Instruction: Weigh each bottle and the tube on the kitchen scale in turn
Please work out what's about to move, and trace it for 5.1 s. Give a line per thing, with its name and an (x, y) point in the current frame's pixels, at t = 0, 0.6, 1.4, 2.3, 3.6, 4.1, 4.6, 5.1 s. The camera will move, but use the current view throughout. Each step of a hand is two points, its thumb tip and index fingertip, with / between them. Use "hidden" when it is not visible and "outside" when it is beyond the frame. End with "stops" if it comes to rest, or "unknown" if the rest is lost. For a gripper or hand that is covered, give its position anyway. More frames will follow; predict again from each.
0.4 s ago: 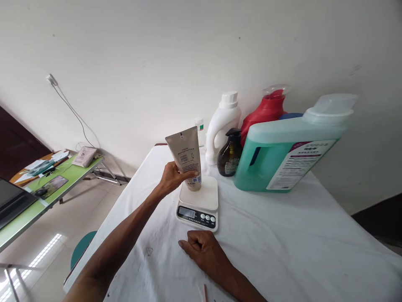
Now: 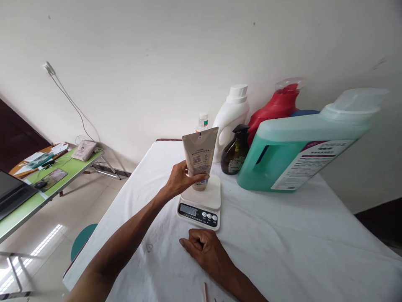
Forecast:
beige squeeze tube: (200, 157) (202, 158) (202, 158) (202, 158) (163, 127) stops
jug of green liquid: (295, 151) (295, 151) (295, 151) (295, 151) (295, 151) (295, 151) (297, 152) (302, 159)
left hand: (209, 176)/(204, 169) (176, 166)/(180, 177) (179, 169)/(181, 178) (176, 167)/(179, 171) (169, 138)/(165, 137) (185, 129)/(175, 124) (305, 145)/(276, 150) (327, 140)/(289, 144)

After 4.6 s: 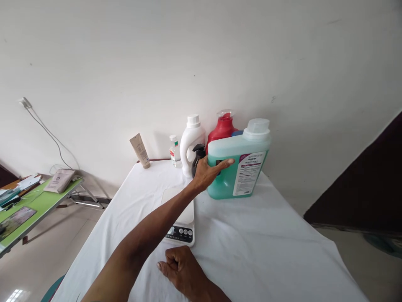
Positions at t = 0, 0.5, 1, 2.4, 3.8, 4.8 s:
jug of green liquid: (237, 164) (237, 171) (171, 168) (171, 173) stops
left hand: (236, 160)/(223, 164) (238, 157)/(225, 160) (158, 160)/(148, 172) (137, 187)/(147, 198) (144, 188)/(148, 201) (149, 190)/(149, 201)

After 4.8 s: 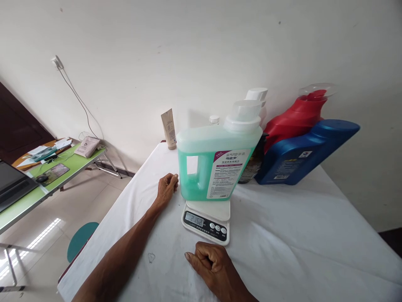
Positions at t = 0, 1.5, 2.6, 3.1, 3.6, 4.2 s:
jug of green liquid: (215, 160) (215, 160) (185, 134) (183, 132) stops
small clear bottle with white cap: (214, 121) (214, 121) (214, 121) (214, 121) (214, 121) (214, 134)
left hand: (179, 173)/(176, 184) (178, 173)/(176, 185) (182, 125)/(171, 138) (184, 123)/(176, 132) (180, 124)/(170, 126) (224, 140)/(208, 130)

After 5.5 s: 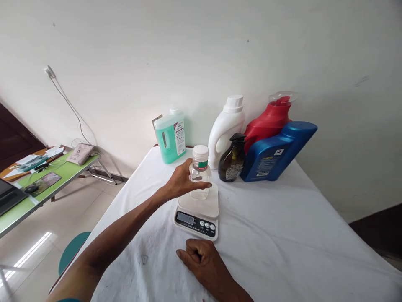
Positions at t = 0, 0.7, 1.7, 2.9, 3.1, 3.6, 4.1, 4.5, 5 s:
small clear bottle with white cap: (200, 173) (201, 174) (201, 174) (199, 173) (194, 170) (147, 150) (154, 147) stops
left hand: (211, 186)/(201, 171) (173, 171)/(178, 182) (176, 172)/(179, 182) (208, 194)/(194, 181) (201, 191)/(187, 177) (156, 158)/(146, 155) (161, 155)/(152, 153) (172, 153)/(165, 148) (245, 169)/(231, 155)

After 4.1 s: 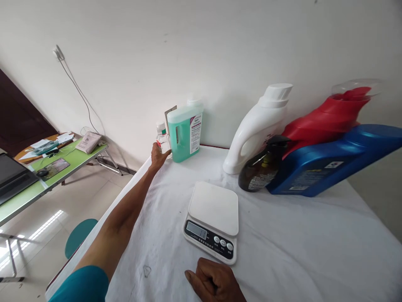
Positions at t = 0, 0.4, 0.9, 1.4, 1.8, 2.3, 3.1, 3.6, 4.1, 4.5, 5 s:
dark olive pump bottle: (261, 169) (261, 169) (262, 165) (251, 160) (214, 179) (217, 182) stops
left hand: (171, 151)/(161, 147) (186, 151)/(178, 145) (278, 178)/(259, 159) (274, 176)/(258, 153) (230, 197)/(218, 175) (231, 193)/(219, 173) (187, 174)/(189, 185) (190, 177)/(189, 187) (191, 180)/(190, 187) (191, 178)/(190, 187) (226, 212)/(194, 161)

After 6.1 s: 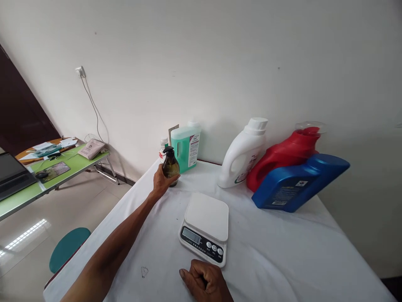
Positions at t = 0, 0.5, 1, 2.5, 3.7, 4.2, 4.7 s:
white detergent jug: (244, 155) (244, 155) (245, 156) (213, 176) stops
left hand: (178, 175)/(168, 168) (202, 169)/(187, 158) (252, 148)/(240, 152) (203, 170)/(195, 175) (177, 188)/(175, 202) stops

